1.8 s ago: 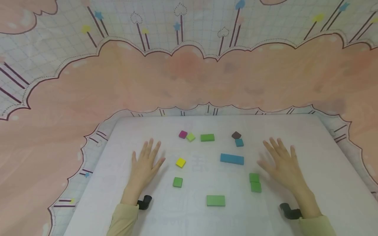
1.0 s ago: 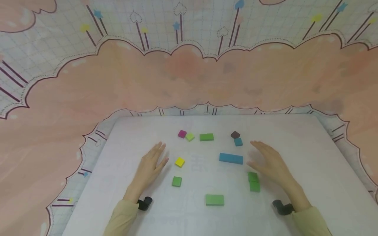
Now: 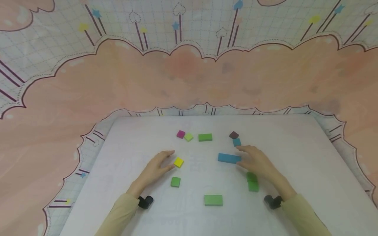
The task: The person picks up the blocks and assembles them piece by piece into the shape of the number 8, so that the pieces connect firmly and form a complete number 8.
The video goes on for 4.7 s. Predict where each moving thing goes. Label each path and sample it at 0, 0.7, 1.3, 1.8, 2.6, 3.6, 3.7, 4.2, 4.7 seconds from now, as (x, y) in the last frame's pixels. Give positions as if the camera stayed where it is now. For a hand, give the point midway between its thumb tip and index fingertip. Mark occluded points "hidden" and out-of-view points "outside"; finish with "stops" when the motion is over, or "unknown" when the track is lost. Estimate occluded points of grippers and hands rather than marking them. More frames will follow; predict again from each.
yellow square block: (178, 162) (178, 162) (178, 162) (178, 162) (179, 162) (181, 163) (181, 163) (184, 164) (187, 164)
long blue block: (230, 158) (230, 158) (229, 158) (230, 158) (230, 158) (226, 158) (226, 157) (223, 157) (219, 157)
left hand: (171, 159) (173, 162) (175, 162) (174, 161) (174, 162) (176, 163) (177, 164) (179, 164) (182, 165)
right hand: (233, 155) (232, 157) (232, 158) (231, 159) (231, 159) (228, 158) (228, 158) (225, 157) (220, 157)

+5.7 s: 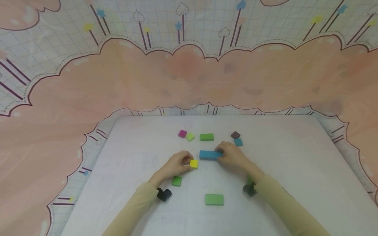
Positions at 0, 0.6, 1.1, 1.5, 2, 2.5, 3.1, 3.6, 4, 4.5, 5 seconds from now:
right hand: (212, 155) (210, 156) (209, 157) (209, 157) (209, 156) (217, 152) (229, 154) (240, 159) (247, 165) (252, 173) (254, 175)

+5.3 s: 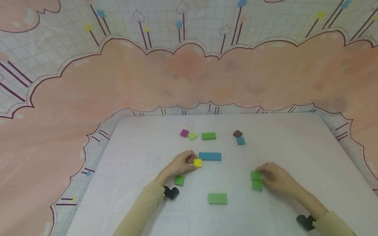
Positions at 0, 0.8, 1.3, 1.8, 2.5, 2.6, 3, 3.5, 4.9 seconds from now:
green square block: (256, 176) (255, 176) (254, 174) (247, 170) (237, 165) (236, 164) (231, 162) (226, 162) (223, 164)
right hand: (256, 174) (254, 175) (253, 174) (245, 169) (234, 164) (233, 163) (228, 161) (223, 162) (220, 163)

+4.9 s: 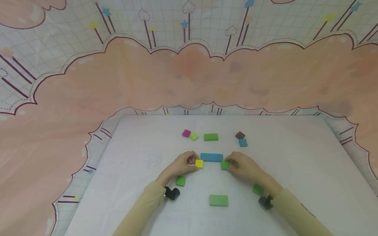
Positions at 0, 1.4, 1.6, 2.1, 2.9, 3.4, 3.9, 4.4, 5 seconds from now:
left hand: (194, 165) (187, 161) (185, 161) (178, 166) (174, 176) (175, 180) stops

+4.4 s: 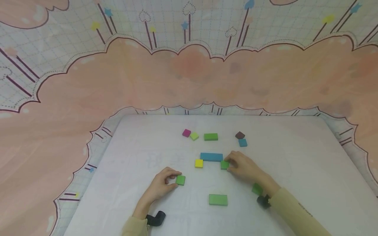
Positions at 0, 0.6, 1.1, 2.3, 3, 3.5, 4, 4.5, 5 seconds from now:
green square block: (181, 180) (181, 180) (183, 178) (195, 175) (198, 174) stops
left hand: (176, 180) (175, 180) (178, 178) (190, 175) (193, 174) stops

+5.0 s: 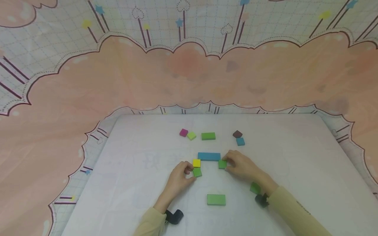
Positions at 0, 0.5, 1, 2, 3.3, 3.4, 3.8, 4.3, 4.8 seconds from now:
right hand: (219, 164) (219, 164) (225, 164) (243, 177) (252, 187) (253, 188) (253, 188) (252, 187) (247, 184)

